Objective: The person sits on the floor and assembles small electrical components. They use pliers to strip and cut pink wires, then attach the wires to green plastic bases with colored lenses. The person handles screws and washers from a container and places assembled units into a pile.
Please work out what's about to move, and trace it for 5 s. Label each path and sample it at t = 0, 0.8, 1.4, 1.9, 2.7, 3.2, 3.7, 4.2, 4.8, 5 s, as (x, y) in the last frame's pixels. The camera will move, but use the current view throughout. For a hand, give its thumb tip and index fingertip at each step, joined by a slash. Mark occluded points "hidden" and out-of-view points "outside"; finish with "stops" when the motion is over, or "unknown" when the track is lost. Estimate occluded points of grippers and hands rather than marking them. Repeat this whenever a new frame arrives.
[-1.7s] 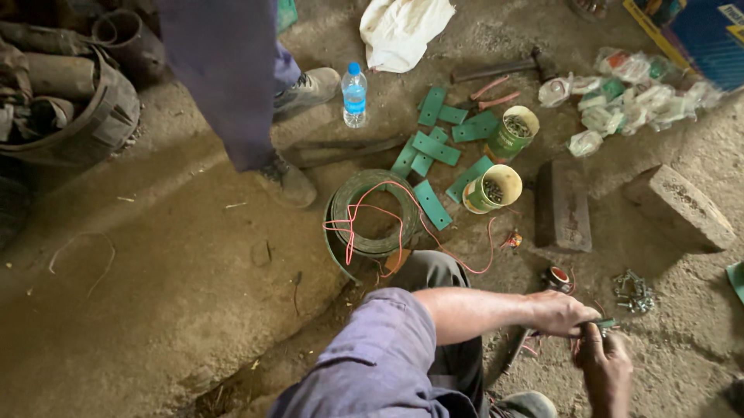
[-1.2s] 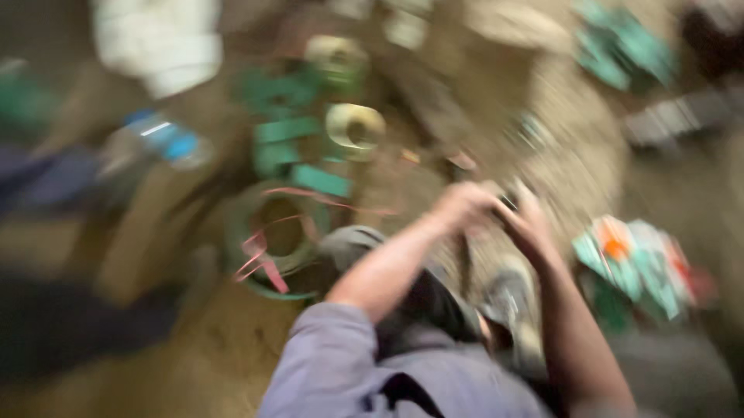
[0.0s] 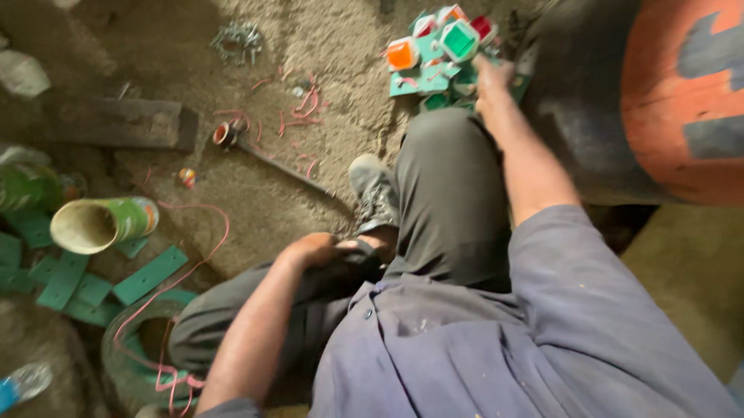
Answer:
small roll of tape: (222, 135) (222, 135) (222, 135) (222, 135) (222, 135) (222, 135) (243, 127) (309, 127) hidden hidden
long pink wire: (157, 293) (157, 293) (157, 293) (157, 293) (157, 293) (157, 293) (157, 293) (155, 303) (159, 296) (170, 271)
left hand: (356, 244)/(335, 249) (385, 237)/(367, 239) (396, 233)/(386, 223) (377, 213)/(363, 214) (342, 159)/(336, 156) (343, 198)/(337, 197) (338, 197)/(328, 199) (252, 206)/(244, 213) (261, 164)/(258, 169) (44, 189)/(38, 191)
right hand: (469, 39)/(485, 39) (478, 163)/(488, 140) (494, 143)/(491, 126) (411, 78)/(402, 66) (378, 86)/(361, 75) (284, 133)/(269, 114) (276, 136)/(270, 129) (328, 154)/(316, 144) (272, 114)/(268, 129) (213, 126)/(216, 136)

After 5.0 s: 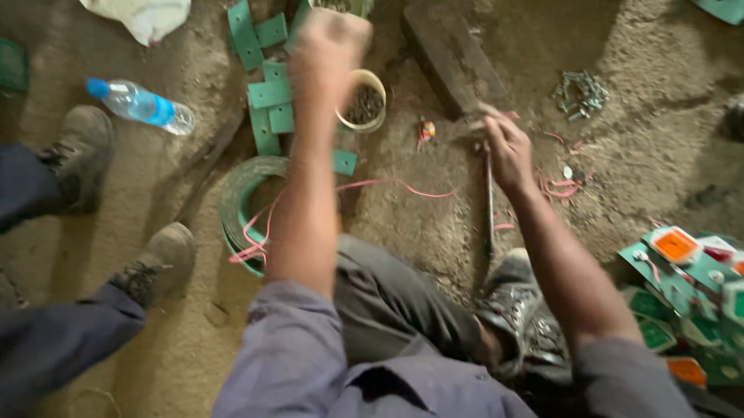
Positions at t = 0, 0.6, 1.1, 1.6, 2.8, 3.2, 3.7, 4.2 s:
long pink wire: (355, 185) (379, 137) (362, 145) (359, 152) (339, 194) (332, 194) (328, 205) (326, 196)
pink-handled pliers: hidden outside (273, 15) outside (445, 220) (450, 214) (514, 204) (526, 225)
left hand: (363, 41)/(356, 36) (288, 3)/outside (286, 40)/(265, 15) outside (473, 136)/(475, 142) (465, 123)/(467, 125) (471, 128)/(469, 123) (459, 112)/(465, 114)
right hand: (488, 122)/(476, 126) (445, 99)/(453, 107) (444, 92)/(452, 102) (440, 89)/(447, 95) (449, 210)/(472, 175) (438, 227)/(446, 218) (482, 233)/(486, 226) (507, 237)/(507, 223)

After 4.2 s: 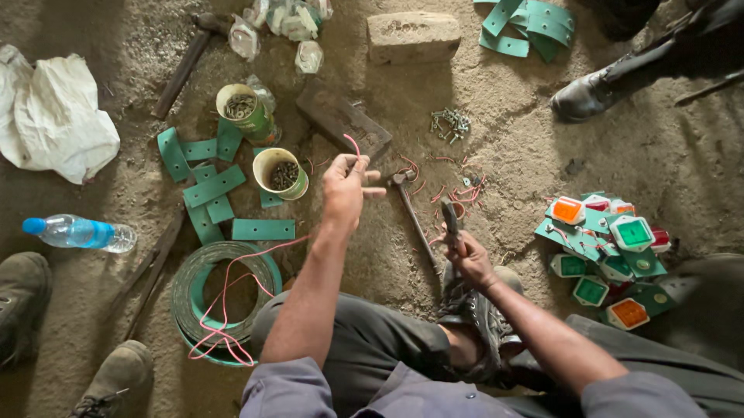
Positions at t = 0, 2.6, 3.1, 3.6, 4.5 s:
pink-handled pliers: (455, 233) hidden hidden hidden (443, 193)
left hand: (362, 159)/(368, 160) (375, 177)/(372, 176) (379, 175)/(376, 172) (375, 173)/(373, 173) (395, 170)/(398, 180)

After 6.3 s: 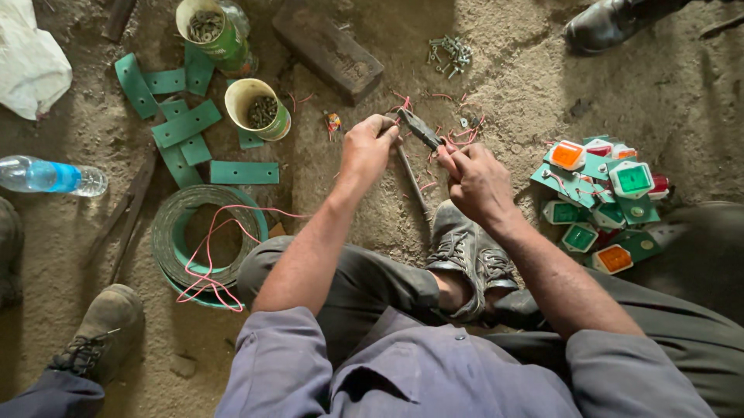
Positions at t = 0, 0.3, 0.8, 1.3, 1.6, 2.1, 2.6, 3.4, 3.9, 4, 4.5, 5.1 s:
long pink wire: (253, 208) (251, 203) (248, 203) (250, 194) (247, 196) (252, 195) (254, 191) (255, 190) (246, 193) (246, 199) (256, 200) (265, 196)
pink-handled pliers: (438, 143) (433, 147) (410, 154) (461, 144) (460, 163) (438, 148) (424, 147) (423, 141) (419, 141) (422, 140) (416, 134) (410, 135)
left hand: (394, 128)/(396, 129) (390, 116)/(394, 120) (387, 109)/(388, 109) (386, 107)/(388, 106) (396, 120)/(398, 123) (396, 122)/(399, 125) (398, 122)/(395, 119) (398, 129)/(396, 123) (396, 123)/(393, 119) (396, 123)/(395, 127) (414, 128)/(399, 127) (413, 128)/(398, 124)
right hand: (451, 166)/(438, 150) (434, 184)/(425, 168) (418, 186)/(429, 159) (445, 176)/(445, 169) (447, 191)/(442, 184) (438, 190)/(428, 166) (435, 186)/(429, 160) (439, 180)/(425, 160) (435, 174)/(421, 157) (437, 167)/(423, 153) (431, 176)/(418, 172) (416, 190)/(400, 174)

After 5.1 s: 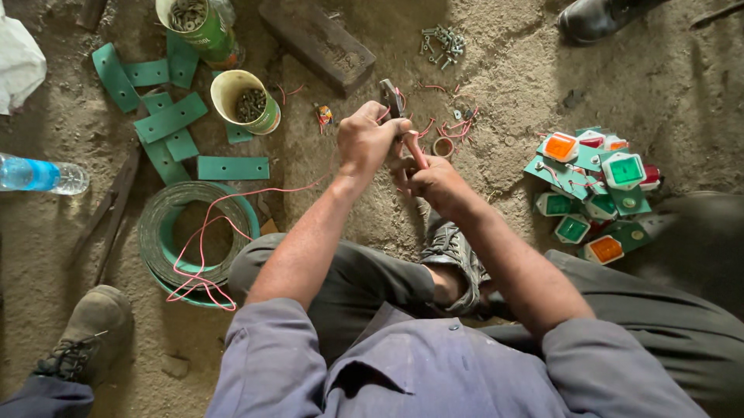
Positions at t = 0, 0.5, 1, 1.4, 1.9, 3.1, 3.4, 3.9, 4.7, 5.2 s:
long pink wire: (256, 192) (245, 196) (237, 183) (237, 196) (241, 191) (248, 175) (245, 178) (240, 183) (252, 184) (265, 214)
pink-handled pliers: (403, 128) (409, 127) (407, 136) (411, 131) (401, 120) (417, 182) (384, 195) (392, 202) stops
left hand: (406, 120)/(391, 117) (394, 117)/(388, 117) (379, 121)/(375, 120) (398, 124)/(396, 125) (401, 112)/(383, 117) (334, 79)/(334, 90) (335, 79)/(336, 89) (349, 89)/(348, 91) (378, 92)/(377, 83) (439, 129)/(448, 138)
right hand: (410, 183)/(394, 168) (421, 179)/(402, 159) (426, 162)/(418, 158) (429, 156)/(416, 154) (396, 186)/(382, 168) (430, 218)/(430, 191) (388, 203)/(395, 194) (441, 182)/(443, 155) (565, 173)/(586, 112) (478, 140)/(445, 117)

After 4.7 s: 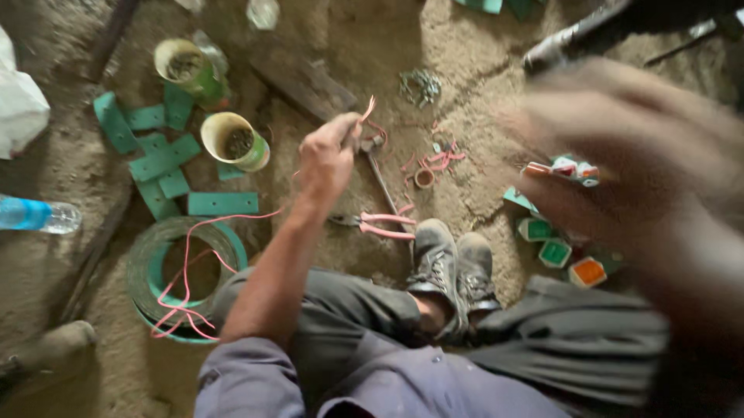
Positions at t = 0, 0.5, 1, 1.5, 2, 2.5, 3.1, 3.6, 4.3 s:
long pink wire: (238, 217) (249, 246) (242, 199) (239, 235) (247, 241) (271, 227) (253, 250) (261, 250) (262, 224)
left hand: (357, 129)/(357, 121) (414, 161)/(424, 169) (412, 161)/(406, 161) (422, 174)/(431, 168) (420, 173)/(422, 165) (424, 175)/(423, 171) (429, 180)/(434, 184) (422, 174)/(422, 169) (408, 167)/(413, 158)
right hand: (504, 198)/(505, 145) (450, 170)/(417, 151) (437, 165)/(429, 155) (450, 169)/(434, 156) (447, 175)/(437, 149) (447, 159)/(447, 174) (442, 185)/(447, 174) (444, 170)/(441, 162) (434, 147)/(441, 175)

